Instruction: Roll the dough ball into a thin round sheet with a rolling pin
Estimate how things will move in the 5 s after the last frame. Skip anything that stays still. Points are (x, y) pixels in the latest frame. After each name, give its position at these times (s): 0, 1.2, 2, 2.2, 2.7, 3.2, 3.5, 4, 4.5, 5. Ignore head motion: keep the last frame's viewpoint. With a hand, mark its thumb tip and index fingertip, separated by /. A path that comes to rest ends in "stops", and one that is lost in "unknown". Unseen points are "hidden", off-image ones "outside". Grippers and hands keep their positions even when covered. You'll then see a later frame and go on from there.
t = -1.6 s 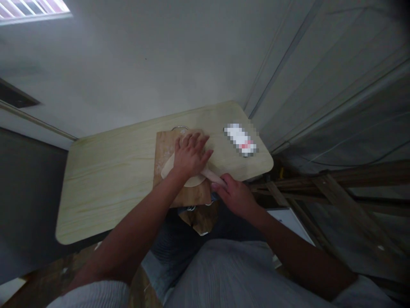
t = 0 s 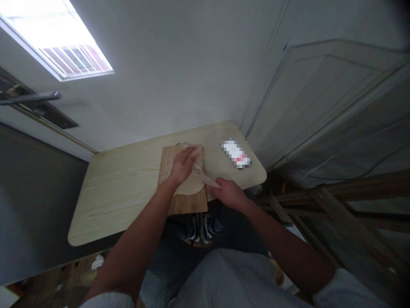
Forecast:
wooden rolling pin: (202, 175) (216, 162) (200, 185) (198, 189) (199, 186) (196, 181) (197, 184) (197, 177) (197, 179) (195, 202)
flat round dough sheet: (188, 182) (173, 187) (179, 196) (185, 195) stops
left hand: (192, 156)/(193, 149) (162, 182)/(164, 179) (169, 201)/(165, 212) (172, 170)/(173, 173) (192, 168)/(190, 165) (189, 162)/(187, 158) (189, 175)/(185, 166) (191, 163)/(189, 154) (192, 168)/(189, 158) (188, 183)/(188, 171)
right hand: (210, 187)/(217, 190) (217, 174)/(223, 180) (209, 193)/(216, 194) (208, 192)/(213, 194) (210, 187)/(220, 190) (208, 178)/(220, 182) (209, 185)/(218, 180) (208, 173)/(217, 174) (209, 179)/(219, 182) (206, 214)/(216, 216)

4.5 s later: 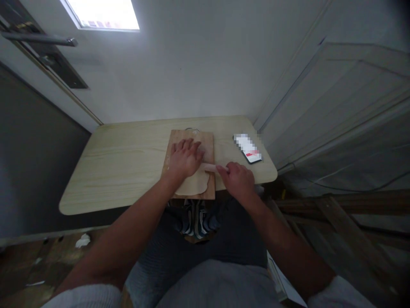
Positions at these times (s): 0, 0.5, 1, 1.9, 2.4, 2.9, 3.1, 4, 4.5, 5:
wooden rolling pin: (205, 167) (202, 188) (208, 188) (216, 181) (208, 182) (215, 178) (217, 176) (208, 168) (211, 164) (211, 158)
left hand: (202, 153)/(200, 144) (197, 167)/(197, 156) (207, 161)/(209, 152) (225, 151)/(223, 143) (204, 154)/(203, 148) (216, 150)/(215, 142) (220, 145)/(217, 139) (210, 138)/(208, 134) (218, 130)/(212, 127) (197, 137)/(195, 134)
right hand: (218, 168)/(227, 173) (212, 202)/(221, 207) (215, 197)/(222, 208) (224, 186)/(228, 201) (219, 195)/(225, 202) (224, 189)/(230, 199) (225, 186)/(231, 196) (219, 174)/(226, 182) (220, 172)/(229, 179) (226, 176)/(234, 188)

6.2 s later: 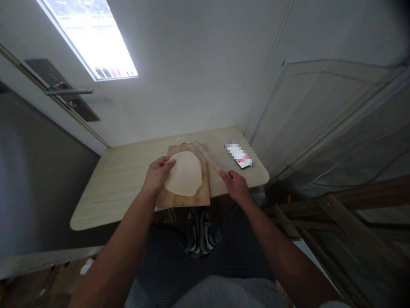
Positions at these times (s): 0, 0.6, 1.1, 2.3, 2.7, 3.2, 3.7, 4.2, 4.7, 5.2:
wooden rolling pin: (211, 160) (203, 167) (205, 177) (210, 173) (210, 176) (212, 170) (208, 179) (207, 195) (212, 185) (212, 188)
flat round dough sheet: (183, 174) (183, 180) (186, 183) stops
left hand: (177, 162)/(177, 162) (177, 163)/(178, 163) (195, 164)/(194, 158) (199, 161)/(198, 155) (199, 164)/(198, 156) (206, 152)/(206, 146) (203, 163)/(201, 155) (195, 169)/(196, 163) (205, 155)/(205, 151) (201, 159)/(202, 155)
right hand: (221, 172)/(227, 183) (217, 177)/(226, 186) (218, 179)/(224, 182) (224, 177)/(229, 180) (223, 178)/(229, 185) (225, 174)/(229, 177) (219, 186)/(224, 190) (217, 205)/(222, 212) (226, 191)/(230, 197) (222, 197)/(226, 204)

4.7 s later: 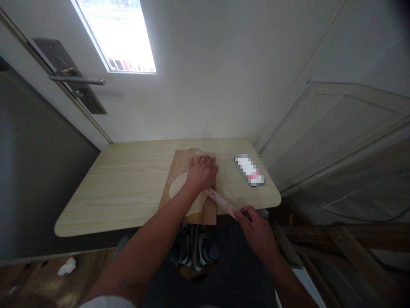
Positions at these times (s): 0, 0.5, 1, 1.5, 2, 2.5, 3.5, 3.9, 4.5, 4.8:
wooden rolling pin: (220, 201) (219, 204) (223, 201) (221, 202) (224, 199) (227, 194) (214, 204) (221, 198) stops
flat round dough sheet: (188, 194) (188, 194) (188, 194) (188, 194) (188, 194) (188, 194) (188, 194) (193, 188) (192, 182) (192, 185)
left hand: (216, 166)/(215, 162) (211, 170)/(211, 165) (219, 163)/(216, 158) (210, 172)/(210, 165) (215, 171)/(215, 161) (220, 168)/(221, 159) (194, 203)/(188, 186) (183, 209)/(181, 198) (203, 198)/(203, 191) (198, 203)/(201, 198)
right hand: (236, 212)/(238, 218) (232, 218)/(233, 225) (233, 214)/(235, 219) (231, 216)/(234, 220) (235, 211)/(236, 214) (239, 206)/(240, 214) (228, 225)/(229, 223) (232, 220)/(233, 220) stops

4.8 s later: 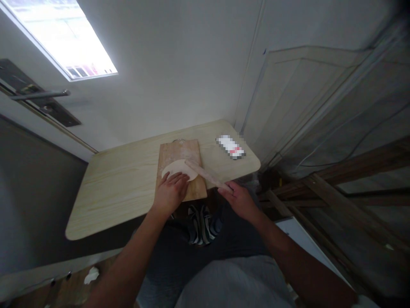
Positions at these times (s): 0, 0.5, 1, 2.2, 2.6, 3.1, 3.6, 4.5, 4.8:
wooden rolling pin: (208, 176) (206, 180) (211, 176) (211, 173) (211, 167) (209, 178) (210, 180) (211, 175) (209, 183)
flat round dough sheet: (179, 170) (184, 181) stops
left hand: (187, 184)/(190, 179) (187, 169)/(186, 161) (196, 156)/(196, 149) (194, 156)/(194, 147) (195, 146)/(193, 143) (195, 162)/(194, 155) (197, 161)/(198, 155) (201, 157)/(200, 150) (197, 168)/(196, 156)
right hand: (219, 190)/(221, 191) (217, 194)/(218, 193) (224, 182)/(225, 187) (225, 176)/(229, 174) (225, 165)/(232, 170) (223, 185)/(230, 181) (225, 186)/(230, 188) (226, 178)/(232, 187) (222, 190)/(230, 194)

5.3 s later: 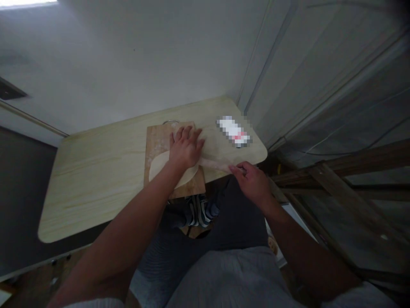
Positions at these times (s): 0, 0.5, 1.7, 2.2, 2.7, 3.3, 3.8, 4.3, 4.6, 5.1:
wooden rolling pin: (213, 164) (215, 158) (190, 169) (188, 161) (189, 163) (190, 162) (189, 158) (188, 161) (189, 160) (191, 155)
left hand: (203, 140)/(200, 130) (206, 133)/(202, 124) (178, 148)/(176, 138) (179, 137)/(176, 128) (178, 140)/(176, 134) (176, 142)/(174, 137) (174, 134)/(170, 135) (165, 144)/(166, 140) (167, 149)/(165, 138) (169, 139)/(168, 129)
right hand: (231, 166)/(235, 170) (231, 161)/(235, 169) (205, 169)/(215, 168) (207, 149)/(214, 156) (208, 157)/(215, 159) (207, 160)/(215, 161) (206, 153)/(217, 160) (207, 159)/(217, 162) (208, 158)/(218, 162) (212, 156)/(218, 155)

